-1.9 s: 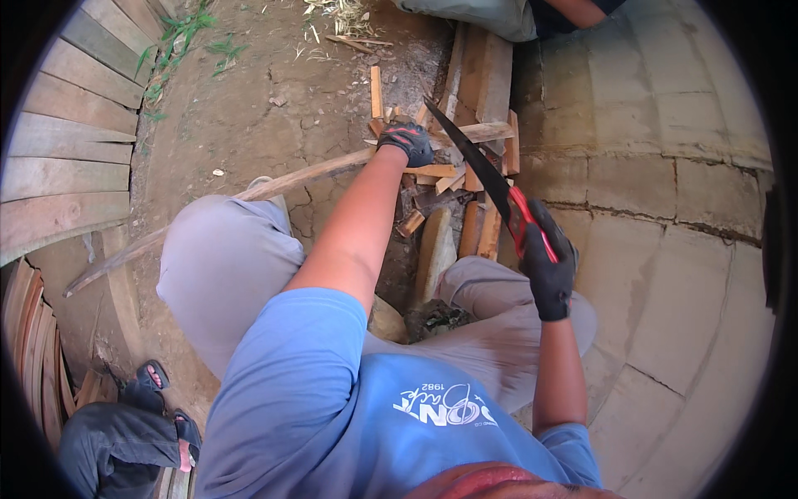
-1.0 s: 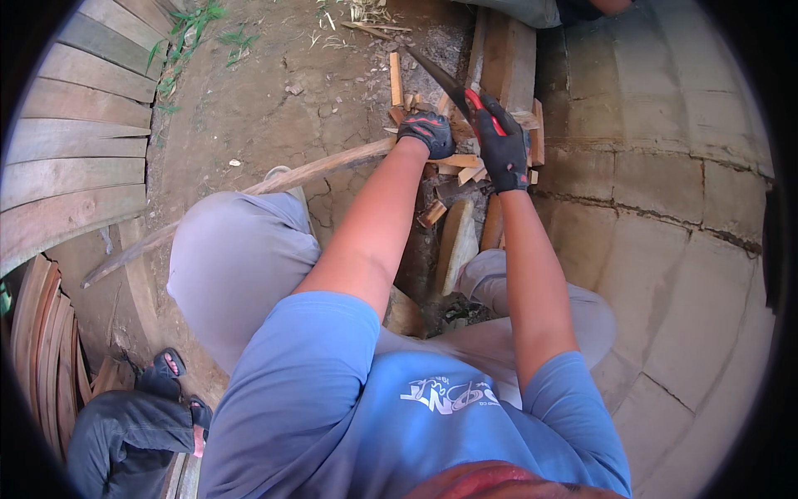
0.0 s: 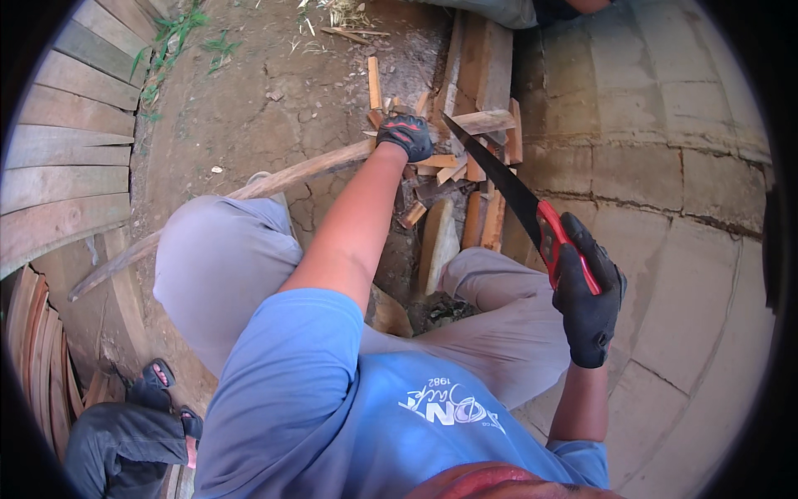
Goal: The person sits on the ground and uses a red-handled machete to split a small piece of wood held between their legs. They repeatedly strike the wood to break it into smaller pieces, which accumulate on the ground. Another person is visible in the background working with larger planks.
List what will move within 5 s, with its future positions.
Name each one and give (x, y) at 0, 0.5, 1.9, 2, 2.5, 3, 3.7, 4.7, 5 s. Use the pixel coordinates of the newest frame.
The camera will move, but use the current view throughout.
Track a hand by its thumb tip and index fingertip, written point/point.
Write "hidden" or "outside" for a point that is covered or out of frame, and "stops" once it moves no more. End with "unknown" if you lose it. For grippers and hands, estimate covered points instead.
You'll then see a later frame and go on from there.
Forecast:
red-handled hand saw with black blade: (521, 202) (500, 183) (458, 123) (459, 121) (456, 127) (467, 130) (463, 132) (460, 129) (462, 139)
long curved wooden plank: (305, 168) (308, 166) (304, 170) (305, 170) (306, 171) (304, 169) (321, 197) (333, 177) (341, 178)
left hand: (423, 138)/(415, 129) (425, 137)/(416, 119) (420, 140)/(413, 133) (419, 139)/(412, 131) (418, 146)/(412, 131) (428, 157)/(413, 119) (419, 173)/(378, 127) (408, 154)/(388, 126) (395, 158)/(378, 133)
right hand: (569, 250)/(571, 224) (521, 230)/(526, 206) (474, 154)/(475, 138) (474, 152)/(476, 136) (466, 165)/(470, 145) (476, 162)/(477, 144) (471, 163)/(474, 143) (464, 162)/(473, 139) (472, 197)/(489, 156)

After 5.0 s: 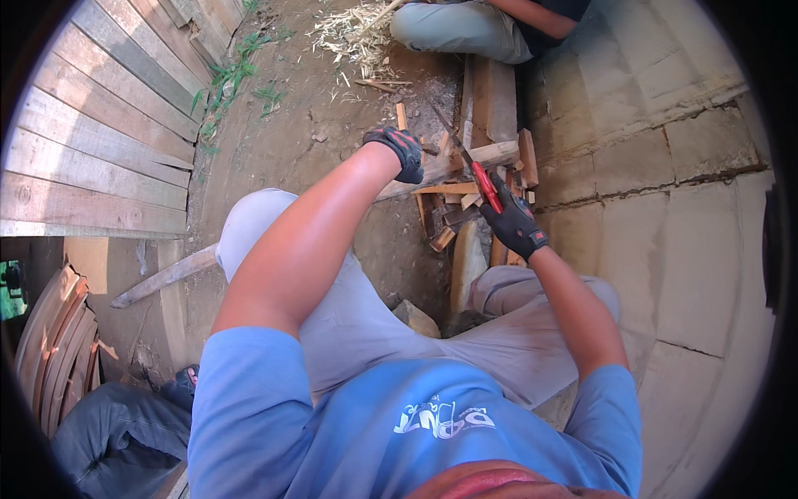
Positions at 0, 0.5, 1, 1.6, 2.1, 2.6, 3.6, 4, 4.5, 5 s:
red-handled hand saw with black blade: (470, 160) (462, 155) (470, 145) (473, 143) (473, 148) (471, 152) (469, 145) (493, 176) (502, 177) (469, 144)
long curved wooden plank: (373, 196) (364, 190) (374, 186) (359, 190) (347, 194) (349, 202) (343, 198) stops
left hand: (415, 177)/(401, 160) (413, 194)/(396, 173) (411, 189)/(404, 171) (424, 189)/(418, 166) (419, 188)/(416, 167) (425, 183)/(422, 168) (433, 170)/(428, 163) stops
right hand: (484, 207)/(496, 172) (459, 196)/(471, 166) (461, 186)/(472, 156) (481, 167)/(490, 149) (482, 162)/(485, 152) (484, 168)/(488, 154) (481, 166)/(487, 150) (518, 205)/(522, 188) (535, 201)/(538, 187) (486, 156)/(490, 146)

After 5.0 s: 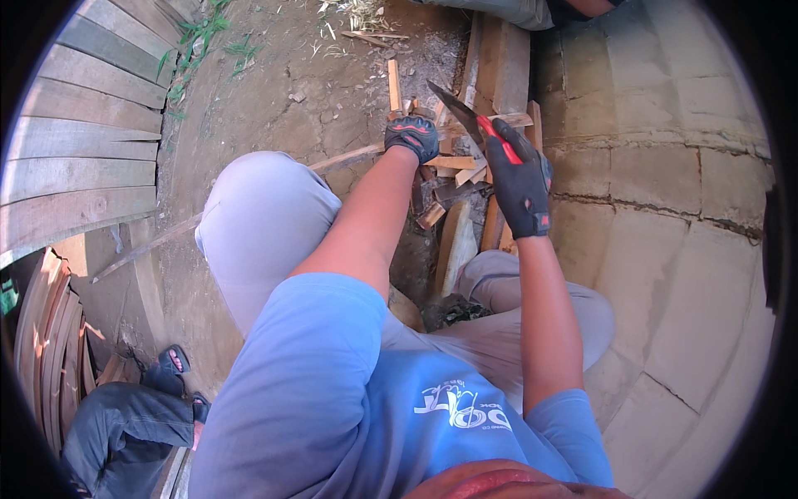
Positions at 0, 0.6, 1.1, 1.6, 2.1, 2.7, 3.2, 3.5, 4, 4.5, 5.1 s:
red-handled hand saw with black blade: (474, 124) (470, 118) (470, 122) (472, 115) (521, 212) (524, 195) (481, 126) (472, 110) (474, 114) (474, 119) (474, 142)
left hand: (427, 137)/(422, 130) (432, 138)/(423, 131) (431, 132)/(422, 123) (444, 137)/(424, 124) (439, 138)/(425, 122) (439, 136)/(430, 123) (438, 131)/(430, 124) (439, 136)/(427, 121) (438, 135)/(425, 121) (433, 134)/(427, 126) (437, 146)/(430, 134)
right hand: (495, 142)/(499, 127) (492, 131)/(494, 121) (491, 147)/(495, 130) (492, 154)/(497, 133) (552, 273)/(557, 249) (563, 240)/(563, 218) (509, 149)/(511, 134) (498, 128)/(499, 118) (500, 126)/(501, 116) (496, 134)/(498, 122) (494, 179)/(496, 158)

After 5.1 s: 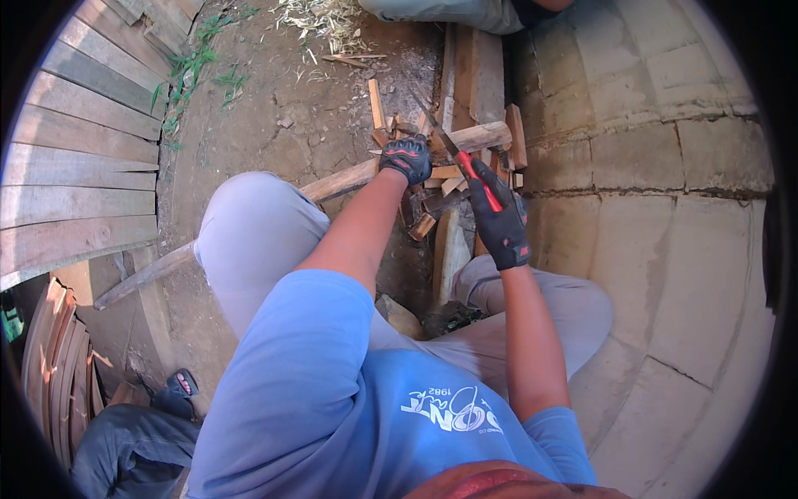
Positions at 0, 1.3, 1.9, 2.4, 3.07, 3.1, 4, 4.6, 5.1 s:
red-handled hand saw with black blade: (454, 150) (444, 130) (474, 169) (491, 188) (438, 113) stops
right hand: (475, 183)/(476, 164) (461, 146)/(465, 134) (503, 209)/(504, 188) (527, 234)/(529, 208) (447, 125)/(450, 115) stops

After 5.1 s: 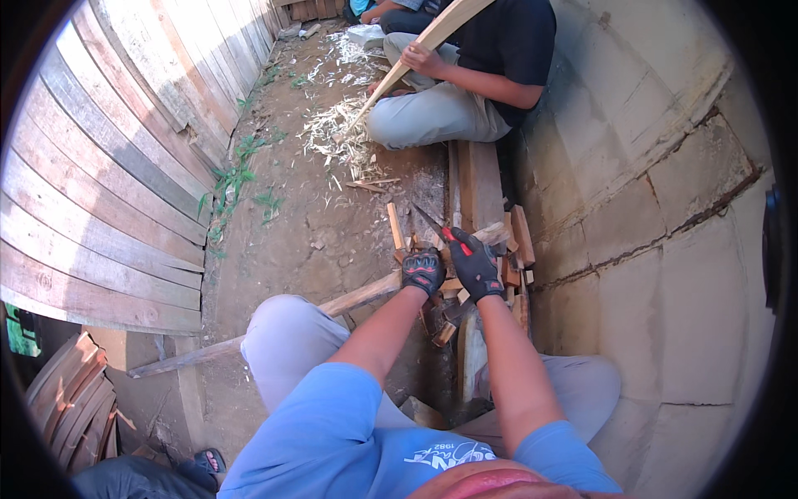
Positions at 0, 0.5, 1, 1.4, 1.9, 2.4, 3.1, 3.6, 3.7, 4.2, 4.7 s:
red-handled hand saw with black blade: (443, 231) (447, 236) (470, 258) (497, 304) (461, 263) (433, 229) (446, 235) (499, 313) (496, 315) (445, 241) (466, 275)
long curved wooden plank: (344, 302) (345, 300) (355, 294) (349, 295) (347, 296) (343, 301) (363, 296) stops
right hand: (454, 243)/(456, 232) (459, 261)/(461, 244) (491, 284)/(493, 266) (526, 338)/(530, 321) (485, 282)/(488, 266) (448, 238)/(452, 224) (459, 248)/(465, 233) (530, 352)/(536, 332) (530, 357)/(534, 335) (462, 262)/(469, 247) (489, 300)/(493, 284)

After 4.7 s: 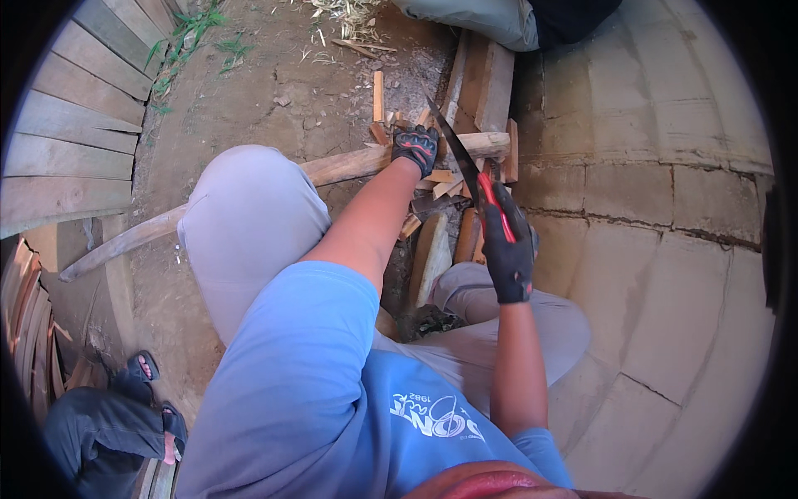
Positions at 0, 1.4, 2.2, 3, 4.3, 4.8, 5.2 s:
red-handled hand saw with black blade: (471, 172) (498, 228) (483, 189) (442, 107) (454, 135) (488, 216) (446, 108)
right hand: (493, 209)/(497, 191) (519, 280)/(525, 257) (503, 237)/(509, 213) (455, 134)/(461, 120) (470, 161)/(475, 145) (509, 263)/(517, 240) (450, 134)/(459, 121)

